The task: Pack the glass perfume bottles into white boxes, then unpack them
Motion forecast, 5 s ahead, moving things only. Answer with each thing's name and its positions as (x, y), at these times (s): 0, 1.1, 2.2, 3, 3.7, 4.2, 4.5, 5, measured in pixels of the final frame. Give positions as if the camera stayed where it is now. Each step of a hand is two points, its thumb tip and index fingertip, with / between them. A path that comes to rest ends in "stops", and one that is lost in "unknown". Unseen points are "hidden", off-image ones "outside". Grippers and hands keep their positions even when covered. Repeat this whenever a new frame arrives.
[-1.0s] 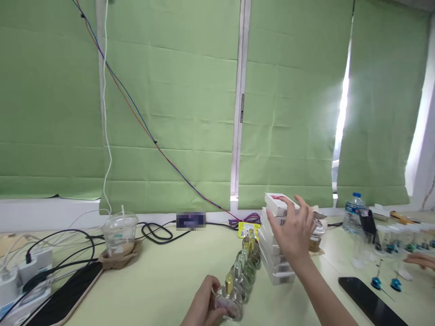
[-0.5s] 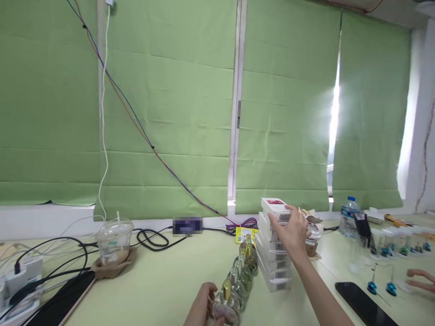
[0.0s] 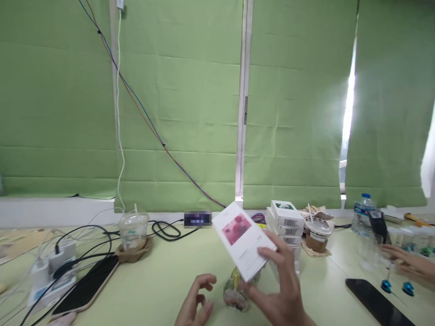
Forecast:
white box with pink flower picture: (243, 240) (197, 296) outside (201, 323) (201, 323) (200, 321) (200, 317) (198, 311)
pink glass perfume bottle with gold cap: (235, 295) (235, 295) (235, 295) (235, 295) (232, 299) (230, 311) (230, 315) (227, 309)
right hand: (248, 271)/(260, 251) outside/(214, 318) (217, 322)/(217, 301) (243, 275)/(239, 269) (237, 277)/(232, 277) (240, 290)/(228, 292) (237, 293)/(226, 290) (237, 311)/(226, 288)

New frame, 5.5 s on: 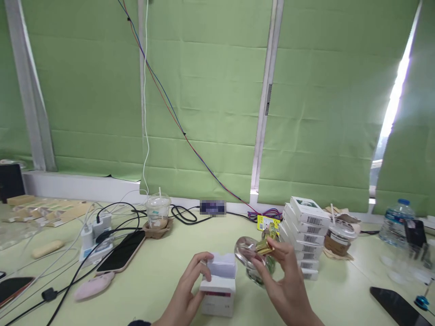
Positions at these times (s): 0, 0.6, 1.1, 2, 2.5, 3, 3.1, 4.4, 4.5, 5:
white box with pink flower picture: (219, 287) (221, 296) stops
pink glass perfume bottle with gold cap: (249, 252) (223, 270) (223, 274) (222, 274) (222, 274) (221, 275) stops
left hand: (208, 279)/(210, 285) (225, 292)/(213, 256) (229, 296)/(231, 277) (226, 296)/(227, 279) (227, 293)/(226, 281) (225, 296)/(224, 283) (226, 295)/(224, 282) (226, 296)/(225, 281) (226, 296)/(225, 280) (225, 297)/(222, 282)
right hand: (258, 260)/(264, 241) (234, 273)/(229, 252) (231, 278)/(224, 255) (228, 281)/(220, 259) (227, 282)/(218, 261) (227, 282)/(217, 265) (227, 283)/(217, 266) (227, 290)/(216, 278) (227, 289)/(217, 280) (232, 280)/(227, 268)

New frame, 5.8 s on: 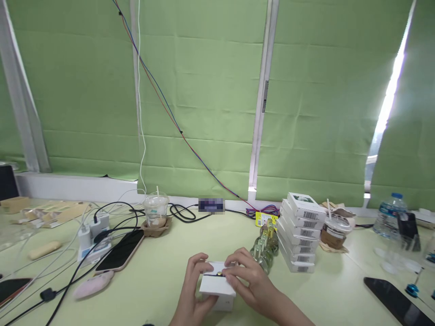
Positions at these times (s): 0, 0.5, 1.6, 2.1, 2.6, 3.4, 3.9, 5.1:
left hand: (217, 287)/(211, 273) (217, 277)/(213, 273) (219, 274)/(218, 268) (219, 274)/(218, 268) (218, 274)/(217, 268) (216, 273)/(207, 257) (217, 274)/(213, 262) (220, 279)/(221, 262)
right hand: (229, 277)/(220, 278) (236, 268)/(231, 263) (229, 254)/(227, 265) (229, 255)/(227, 262) (229, 256)/(224, 265) (228, 258)/(226, 268) (227, 259)/(225, 265) (228, 261)/(227, 265)

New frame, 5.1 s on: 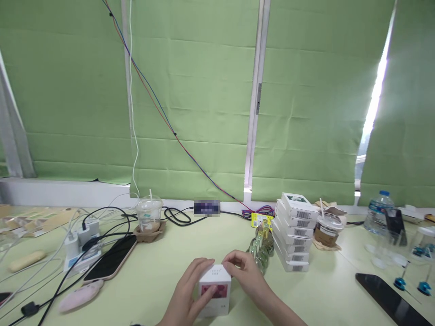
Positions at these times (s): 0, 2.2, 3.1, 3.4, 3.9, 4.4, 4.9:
white box with pink flower picture: (215, 290) hidden (161, 237) stops
white box with green and white flower picture: (299, 206) (299, 206) (297, 204) (297, 205) (286, 198) (213, 257) (215, 269)
right hand: (223, 264)/(222, 268) (269, 213)/(270, 217) (290, 208)/(299, 204) (290, 208)/(299, 205) (275, 212)/(287, 206) (210, 298)/(218, 276) (236, 257)/(227, 254)

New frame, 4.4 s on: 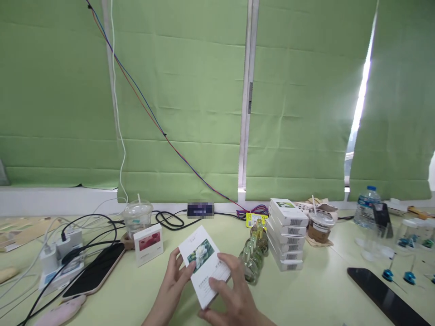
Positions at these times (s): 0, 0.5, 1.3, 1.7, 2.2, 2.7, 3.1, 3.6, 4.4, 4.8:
white box with green and white flower picture: (205, 264) (207, 277) stops
clear glass perfume bottle with silver cap: (249, 268) (249, 268) (249, 268) (249, 268) (249, 268) (244, 270) (245, 270) (243, 278) (241, 282) (241, 279)
left hand: (192, 258)/(187, 246) (198, 278)/(202, 280) (199, 271)/(198, 260) (198, 274)/(201, 259) (197, 279)/(199, 270) stops
right hand: (202, 309)/(210, 285) (228, 262)/(220, 260) (220, 277)/(220, 267) (219, 278)/(213, 266) (218, 280)/(212, 271) (252, 253)/(240, 252) (254, 254)/(241, 256) (246, 257)/(238, 259) (249, 292)/(235, 262) (248, 278)/(236, 257)

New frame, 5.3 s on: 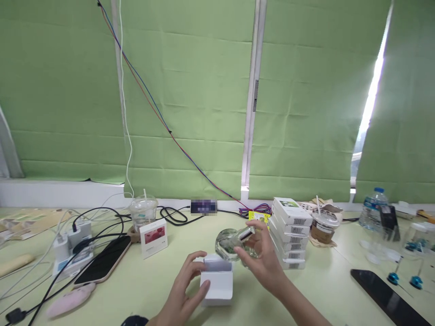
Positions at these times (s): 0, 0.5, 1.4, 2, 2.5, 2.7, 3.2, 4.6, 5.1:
clear glass perfume bottle with silver cap: (230, 244) (220, 259) (218, 268) stops
left hand: (207, 278)/(208, 271) (211, 298)/(204, 261) (222, 290)/(219, 282) (222, 290)/(220, 278) (222, 290)/(219, 279) (222, 289)/(220, 277) (221, 289)/(220, 276) (215, 281)/(212, 271) (213, 281)/(212, 270)
right hand: (239, 247)/(246, 226) (227, 265)/(228, 242) (220, 281)/(216, 254) (224, 263)/(216, 261) (221, 262)/(219, 267) (220, 265)/(217, 269) (218, 275)/(218, 263) (228, 259)/(227, 256) (233, 288)/(225, 262)

